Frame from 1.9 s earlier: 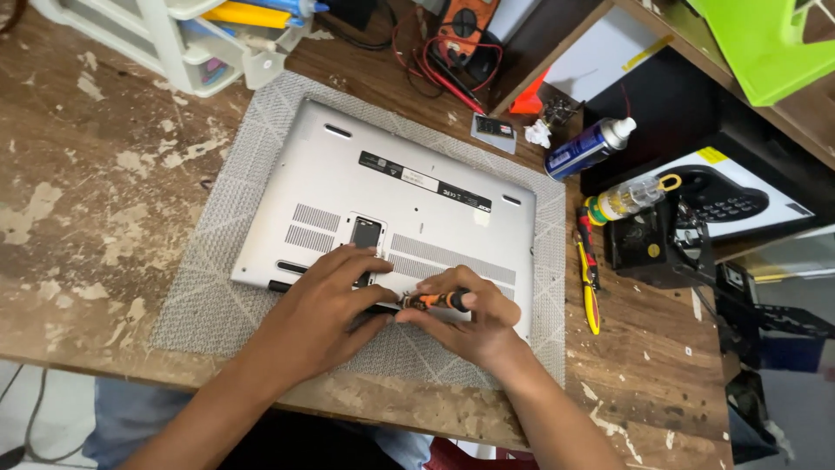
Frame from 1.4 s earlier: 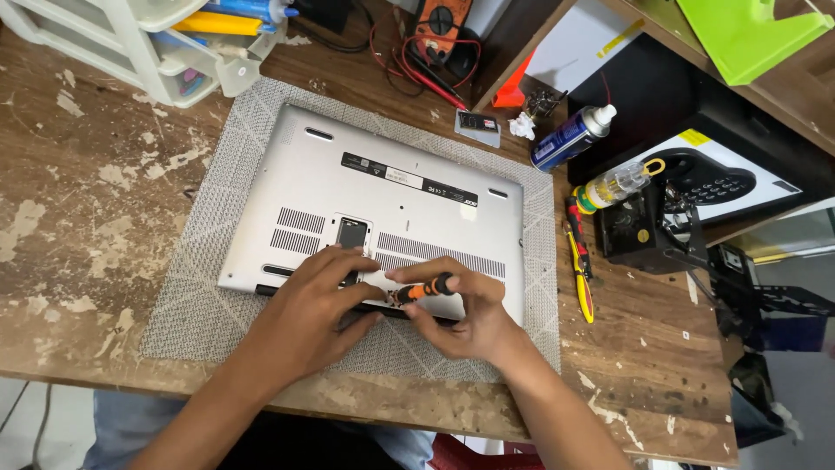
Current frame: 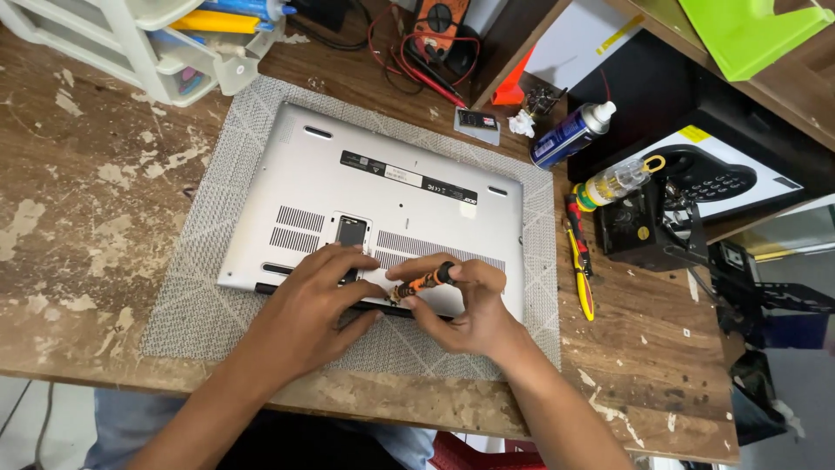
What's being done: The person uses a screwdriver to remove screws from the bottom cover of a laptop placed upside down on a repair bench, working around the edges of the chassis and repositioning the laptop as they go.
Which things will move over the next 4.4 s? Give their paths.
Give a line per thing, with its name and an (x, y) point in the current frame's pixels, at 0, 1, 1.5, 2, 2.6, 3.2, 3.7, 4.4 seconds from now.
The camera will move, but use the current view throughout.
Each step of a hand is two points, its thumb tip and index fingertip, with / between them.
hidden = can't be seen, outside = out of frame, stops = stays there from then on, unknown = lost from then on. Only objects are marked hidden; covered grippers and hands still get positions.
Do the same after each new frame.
orange and black precision screwdriver: (423, 282) (416, 292) (416, 293) (415, 291) (421, 284) (435, 271) (434, 268) (426, 269)
left hand: (376, 317)/(383, 294) (377, 313)/(379, 295) (370, 319)/(376, 302) (371, 319)/(369, 311) (368, 319)/(370, 313) (372, 313)/(377, 297) (374, 313)/(380, 295) (367, 302)/(374, 282)
right hand: (406, 298)/(448, 279) (403, 312)/(441, 289) (398, 309)/(442, 290) (397, 306)/(436, 282) (402, 304)/(445, 280) (408, 289)/(474, 240) (412, 287)/(477, 227) (418, 286)/(461, 232)

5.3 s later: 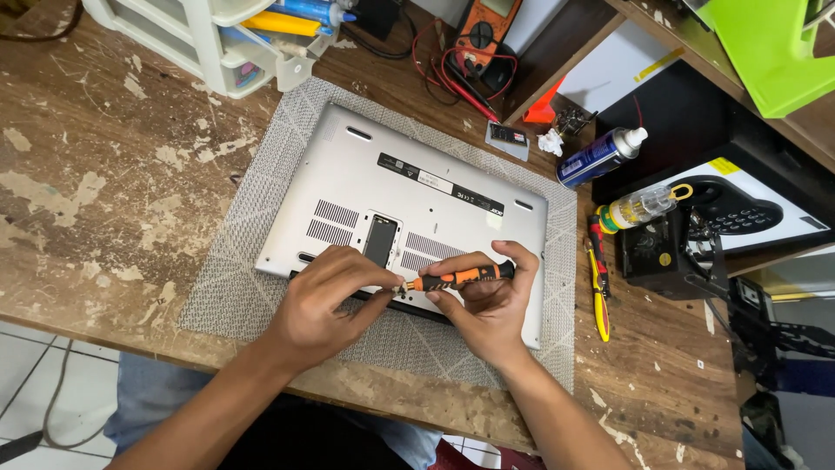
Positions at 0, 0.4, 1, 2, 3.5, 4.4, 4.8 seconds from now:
orange and black precision screwdriver: (457, 278) (457, 279) (456, 281) (437, 291) (472, 270) (469, 270) (465, 269)
left hand: (384, 291)/(398, 285) (385, 292)/(397, 281) (389, 289)/(402, 282) (389, 290)/(401, 283) (385, 282)/(395, 271) (383, 282)/(394, 263) (384, 281)/(394, 261)
right hand: (434, 298)/(495, 248) (435, 295)/(491, 249) (432, 295)/(484, 261) (422, 305)/(470, 291) (453, 279)/(505, 260) (450, 279)/(498, 259) (449, 280)/(498, 259)

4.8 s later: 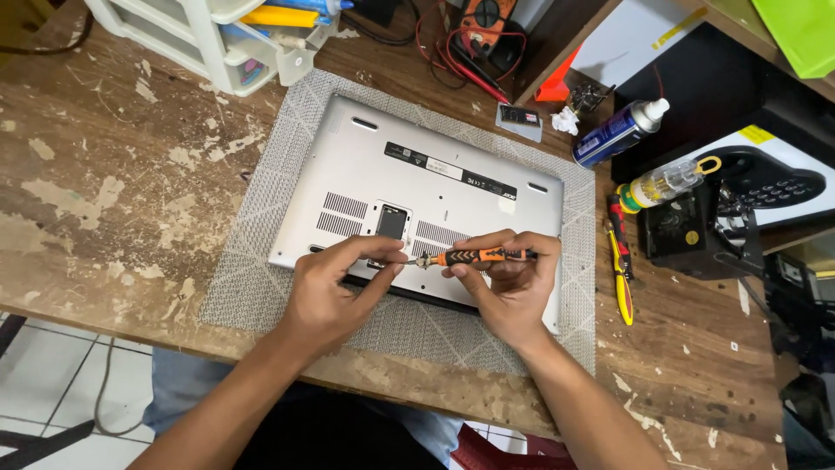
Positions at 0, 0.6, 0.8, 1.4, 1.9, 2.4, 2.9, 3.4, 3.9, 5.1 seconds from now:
orange and black precision screwdriver: (475, 256) (472, 257) (477, 254) (487, 238) (499, 219) (513, 196) (449, 188) (326, 160) (313, 177) (303, 184)
left hand: (394, 270)/(402, 250) (399, 272)/(404, 253) (400, 279)/(404, 256) (338, 298)/(324, 188) (352, 292)/(316, 169) (356, 263)/(346, 149) (361, 152)/(375, 154) (297, 201)/(353, 169) (286, 210)/(355, 156) (285, 212)/(356, 160)
right hand: (460, 267)/(508, 244) (458, 268)/(506, 240) (459, 265)/(500, 238) (473, 247)/(516, 215) (484, 226)/(528, 199) (499, 200)/(543, 177) (434, 194)/(493, 144) (305, 193)/(352, 132) (300, 206)/(333, 150) (291, 217)/(312, 160)

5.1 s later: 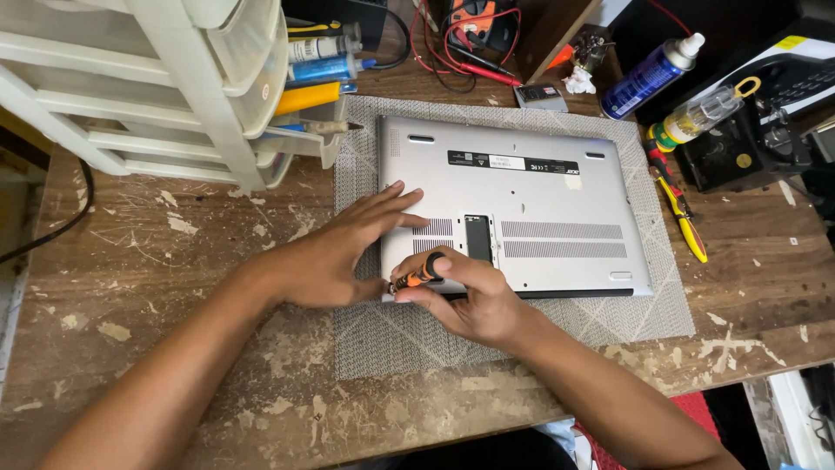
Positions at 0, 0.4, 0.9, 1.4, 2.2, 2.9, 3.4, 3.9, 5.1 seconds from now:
left hand: (381, 293)/(434, 217) (377, 291)/(434, 221) (387, 296)/(431, 219) (391, 300)/(431, 221) (308, 422)/(341, 360) (212, 390)/(227, 374) unknown
right hand: (403, 303)/(441, 261) (406, 303)/(441, 265) (402, 306)/(441, 268) (395, 304)/(436, 274) (404, 300)/(435, 269) (414, 299)/(437, 270) (407, 293)/(424, 264) (395, 298)/(412, 280) (407, 300)/(450, 265)

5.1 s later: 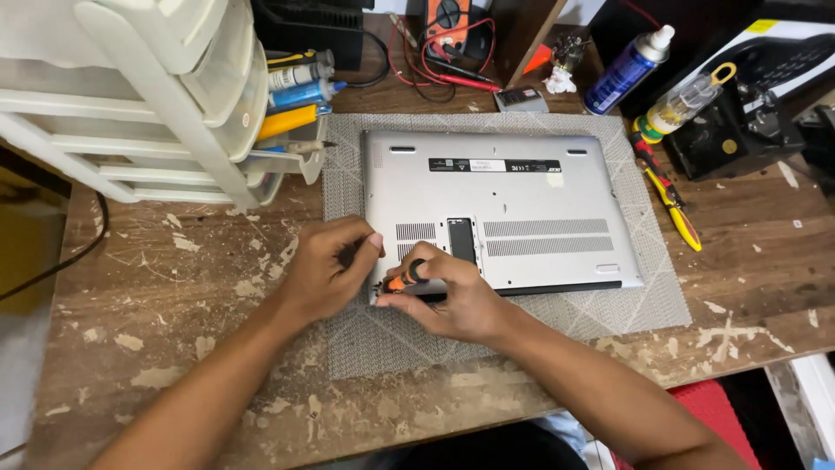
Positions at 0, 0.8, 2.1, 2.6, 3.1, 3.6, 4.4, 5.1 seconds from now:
orange and black precision screwdriver: (401, 279) (559, 246) (571, 260) (563, 259) (554, 258) (560, 267) (647, 190) (605, 152)
silver laptop: (493, 209) (493, 209) (493, 209) (493, 209) (493, 209) (493, 209) (491, 212) (464, 185)
left hand: (378, 238)/(375, 261) (490, 303)/(504, 270) (498, 302)/(512, 274) (498, 299)/(514, 276) (499, 302)/(513, 276) (496, 302)/(508, 271) (502, 303)/(490, 244) (484, 271)/(465, 235)
right hand: (388, 300)/(419, 265) (543, 269)/(594, 216) (551, 278)/(598, 247) (543, 280)/(590, 239) (531, 283)/(580, 240) (524, 282)/(582, 257) (651, 173)/(656, 145) (606, 141)/(615, 107)

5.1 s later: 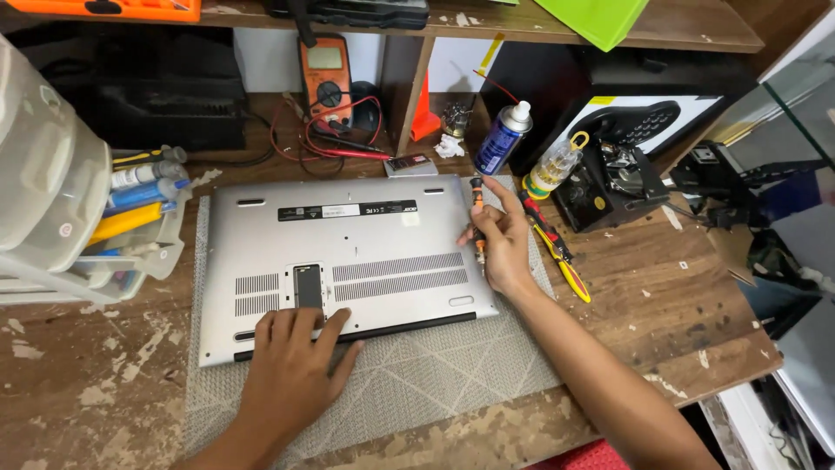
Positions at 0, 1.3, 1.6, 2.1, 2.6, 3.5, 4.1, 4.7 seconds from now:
orange and black precision screwdriver: (478, 219) (518, 233) (516, 232) (517, 227) (519, 233) (530, 244) (530, 241) (523, 237)
left hand: (361, 349)/(343, 312) (488, 290)/(491, 250) (484, 281)/(493, 248) (484, 272)/(492, 255) (485, 274)/(492, 261) (483, 273)/(490, 261) (484, 267)/(493, 262) (479, 269)/(486, 269)
right hand: (474, 210)/(482, 177) (507, 241)/(545, 183) (508, 245)/(546, 180) (506, 241)/(547, 182) (507, 245)/(552, 188) (513, 256)/(575, 210) (512, 255)/(571, 214) (501, 249)/(555, 205)

